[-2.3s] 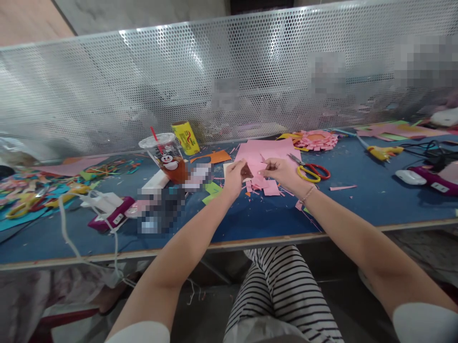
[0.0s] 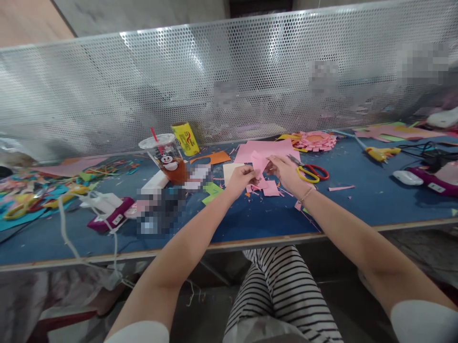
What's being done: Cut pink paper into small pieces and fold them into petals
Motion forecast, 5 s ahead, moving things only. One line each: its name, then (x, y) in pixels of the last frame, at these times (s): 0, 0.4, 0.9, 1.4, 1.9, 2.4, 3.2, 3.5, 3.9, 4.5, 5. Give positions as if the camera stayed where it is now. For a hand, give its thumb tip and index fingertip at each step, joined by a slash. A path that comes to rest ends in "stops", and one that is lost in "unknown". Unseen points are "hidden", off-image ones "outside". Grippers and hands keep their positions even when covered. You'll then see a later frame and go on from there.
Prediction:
small pink paper piece: (260, 164) (259, 165) (256, 165) (257, 165) (258, 165) (258, 165) (263, 169) (266, 172) (269, 172) (260, 167) (259, 167)
left hand: (262, 172)/(256, 177) (256, 167)/(253, 171) (254, 166)/(250, 169) (253, 165)/(251, 166) (256, 167)/(255, 170) (258, 168)/(256, 171) (265, 179)/(259, 182) (269, 182)/(262, 186) (271, 183)/(265, 185) (258, 169)/(256, 165) (256, 167)/(254, 168)
right hand: (268, 159)/(266, 165) (261, 167)/(265, 170) (260, 171)/(263, 173) (260, 169)/(263, 170) (261, 170)/(264, 170) (262, 169)/(264, 168) (264, 165)/(269, 169) (263, 169)/(263, 170) (270, 157)/(269, 169) (263, 171)/(267, 174) (262, 172)/(267, 174)

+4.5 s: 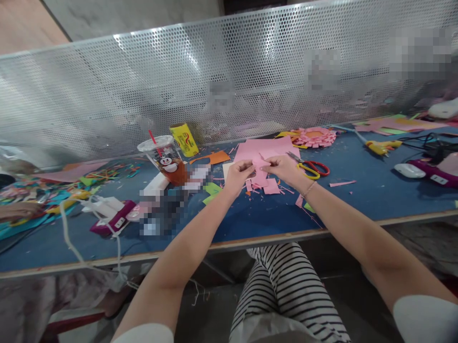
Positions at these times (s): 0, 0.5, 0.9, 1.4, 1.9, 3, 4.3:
small pink paper piece: (260, 165) (259, 166) (258, 166) (258, 165) (257, 166) (259, 165) (249, 173)
left hand: (257, 167)/(256, 164) (256, 165)/(254, 166) (252, 163)/(253, 167) (255, 166)/(255, 167) (249, 161)/(252, 167) (262, 170)/(259, 173) (251, 164)/(250, 165)
right hand: (262, 169)/(267, 172) (262, 170)/(267, 172) (261, 171)/(263, 173) (260, 170)/(265, 171) (259, 171)/(263, 172) (263, 163)/(266, 164) (301, 165)/(302, 160)

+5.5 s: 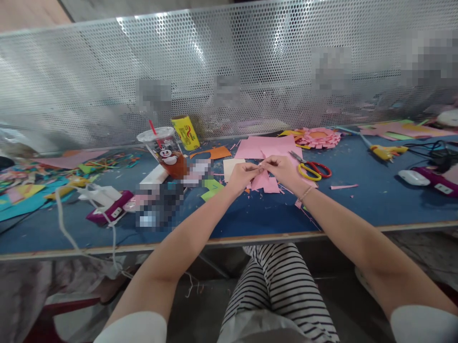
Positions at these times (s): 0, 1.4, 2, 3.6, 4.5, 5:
small pink paper piece: (260, 174) (261, 173) (262, 173) (244, 161) (243, 155) (244, 155)
scissors with yellow and red handles: (307, 167) (307, 167) (307, 167) hidden (267, 169) (267, 169)
left hand: (264, 170)/(263, 171) (262, 170)/(261, 176) (261, 173)/(261, 177) (247, 162)/(244, 162) (241, 153)/(242, 160) (246, 155)/(244, 160)

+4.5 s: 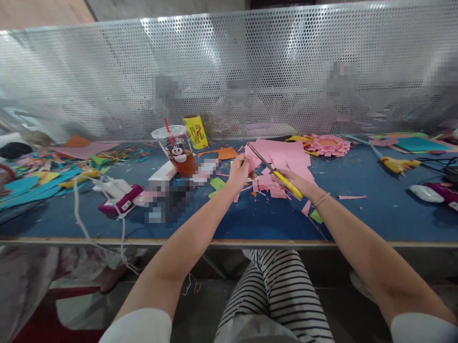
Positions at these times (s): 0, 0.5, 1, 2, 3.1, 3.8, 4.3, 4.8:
left hand: (251, 156)/(251, 162) (256, 158)/(253, 163) (256, 159)/(254, 163) (258, 161)/(254, 164) (256, 158)/(254, 165) (257, 157)/(254, 166) (260, 160)/(257, 168) (260, 161)/(256, 168)

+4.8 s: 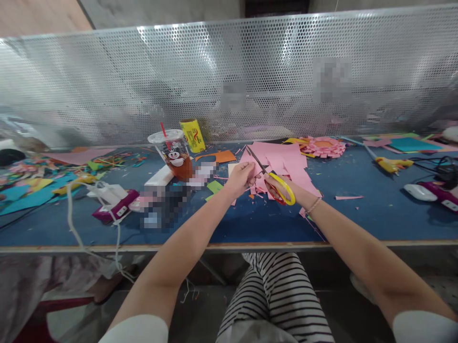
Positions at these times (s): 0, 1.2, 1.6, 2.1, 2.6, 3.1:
small pink paper piece: (250, 163) (250, 163) (251, 163) (253, 165) (255, 164) (262, 170)
scissors with yellow and red handles: (270, 176) (270, 176) (270, 176) (272, 175) (281, 162) (290, 162)
left hand: (256, 164)/(253, 170) (257, 163)/(253, 171) (257, 164)/(253, 172) (260, 166)/(258, 173) (256, 168)/(257, 167) (260, 172)/(267, 175)
right hand: (263, 175)/(271, 190) (263, 174)/(271, 190) (262, 175)/(271, 190) (264, 173)/(274, 190) (267, 170)/(274, 174) (267, 170)/(275, 170)

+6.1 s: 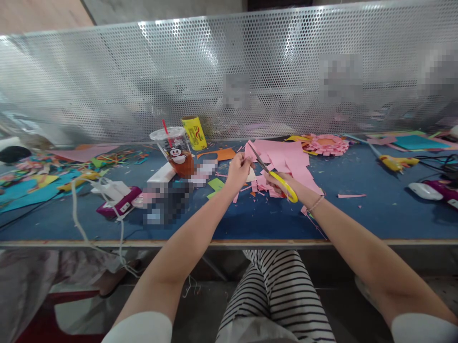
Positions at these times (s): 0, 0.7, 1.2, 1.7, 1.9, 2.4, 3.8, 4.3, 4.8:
small pink paper piece: hidden (250, 153) (250, 153) (249, 153) (251, 154) (251, 155) (251, 155) (251, 156) (253, 162)

